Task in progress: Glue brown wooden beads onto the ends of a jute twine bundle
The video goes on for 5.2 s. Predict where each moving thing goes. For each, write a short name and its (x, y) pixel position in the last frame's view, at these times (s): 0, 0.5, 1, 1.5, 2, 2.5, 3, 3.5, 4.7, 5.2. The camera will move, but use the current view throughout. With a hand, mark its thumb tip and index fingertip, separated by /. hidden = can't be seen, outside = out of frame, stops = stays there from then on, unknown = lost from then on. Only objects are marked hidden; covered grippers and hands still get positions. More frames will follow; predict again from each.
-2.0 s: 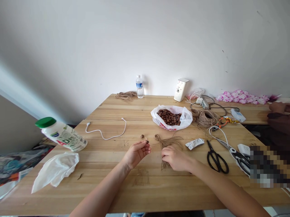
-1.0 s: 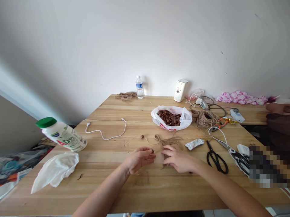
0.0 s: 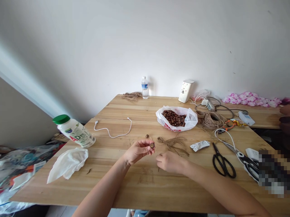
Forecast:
jute twine bundle: (171, 143) (165, 154) (169, 159) (170, 161) (171, 162) (170, 156) (170, 154) (169, 149) (168, 142) (168, 142)
brown bead half: (152, 145) (154, 146) (156, 148) (156, 149) (156, 150) (156, 150) (155, 152) (155, 148) stops
brown bead half: (195, 173) (195, 173) (195, 173) (195, 173) (195, 173) (195, 173) (195, 173) (195, 173) (189, 167) (180, 161)
left hand: (151, 148)/(153, 144) (153, 150)/(154, 144) (155, 151)/(157, 146) (155, 152)/(157, 147) (156, 153)/(158, 148) (156, 154)/(158, 148) (155, 155)/(157, 150) (155, 151)/(155, 146) stops
right hand: (161, 162)/(163, 166) (165, 146)/(162, 147) (161, 148)/(160, 149) (161, 149)/(160, 150) (161, 150)/(160, 151) (167, 147)/(164, 147) (166, 148)/(165, 148) (166, 139)/(165, 140) (190, 170)/(184, 167) (180, 166)/(175, 159)

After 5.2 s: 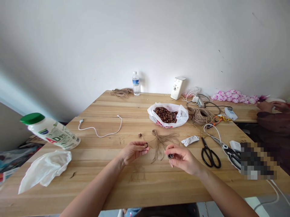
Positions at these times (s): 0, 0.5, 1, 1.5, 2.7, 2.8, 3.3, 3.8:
brown bead half: (171, 156) (167, 155) (167, 151) (168, 152) (149, 148) (149, 149) (150, 149) (152, 149)
left hand: (146, 148)/(147, 143) (146, 148)/(147, 144) (146, 148)/(147, 144) (146, 149)/(148, 144) (149, 151)/(150, 148) (149, 152)/(150, 148) (149, 150)/(151, 146) (150, 152)/(152, 145)
right hand: (171, 162)/(166, 155) (170, 160)/(163, 152) (170, 153)/(165, 144) (170, 153)/(166, 148) (150, 151)/(147, 149) (150, 151)/(148, 149) (149, 151)/(148, 149) (152, 150)/(152, 149)

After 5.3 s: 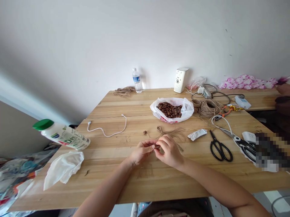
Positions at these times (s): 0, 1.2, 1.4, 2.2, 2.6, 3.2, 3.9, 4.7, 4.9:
jute twine bundle: (167, 133) (166, 142) (165, 142) (166, 137) (166, 136) (166, 136) stops
brown bead half: (156, 146) hidden hidden hidden (139, 134) hidden hidden (140, 139) (140, 139)
left hand: (155, 146)/(157, 142) (147, 138)/(147, 141) (146, 140)/(146, 140) (141, 137)/(142, 136) (141, 136)/(142, 133) (142, 135)/(142, 132) (145, 133)/(147, 134) (146, 131)/(147, 128) (145, 129)/(146, 127)
right hand: (158, 148)/(157, 147) (167, 136)/(164, 134) (165, 139)/(162, 138) (164, 140)/(161, 141) (164, 141)/(161, 143) (164, 142)/(161, 143) (163, 143)/(161, 146) stops

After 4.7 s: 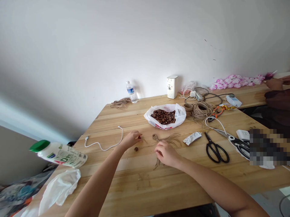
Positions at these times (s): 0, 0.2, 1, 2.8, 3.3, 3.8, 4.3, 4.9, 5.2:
brown bead half: (136, 149) (136, 149) hidden (135, 143) stops
left hand: (141, 140)/(143, 136) (140, 138)/(141, 136) (137, 149)/(139, 147) (135, 144)/(135, 141) (133, 142)/(135, 139) (133, 142)/(135, 138) (132, 142)/(135, 139) (169, 178)/(171, 180) (169, 185)/(171, 185)

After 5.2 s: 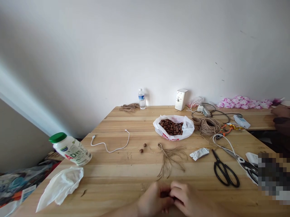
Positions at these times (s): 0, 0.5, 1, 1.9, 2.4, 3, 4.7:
dark hollow bead half: hidden (164, 188) (166, 172) (167, 168) stops
white glue tube: (199, 154) (199, 154) (200, 158) (177, 156) (173, 160) (179, 159) hidden
left hand: (176, 202)/(177, 203) (171, 193)/(172, 190) (164, 174)/(167, 166) (165, 170)/(167, 163) stops
right hand: (174, 201)/(171, 203) (191, 187)/(183, 184) (205, 156)/(194, 150) (178, 159)/(180, 153) (174, 163)/(175, 157) (175, 160)/(179, 157) unknown

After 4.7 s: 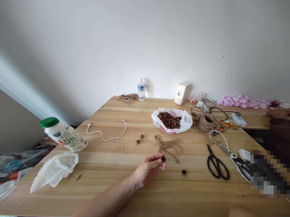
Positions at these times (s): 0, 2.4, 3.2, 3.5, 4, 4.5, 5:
dark hollow bead half: (164, 159) (164, 161) (167, 165) stops
white glue tube: hidden (214, 159) (181, 150) (181, 151) stops
left hand: (162, 161)/(163, 156) (163, 163)/(165, 158) (165, 166)/(167, 162) (166, 167)/(167, 162) stops

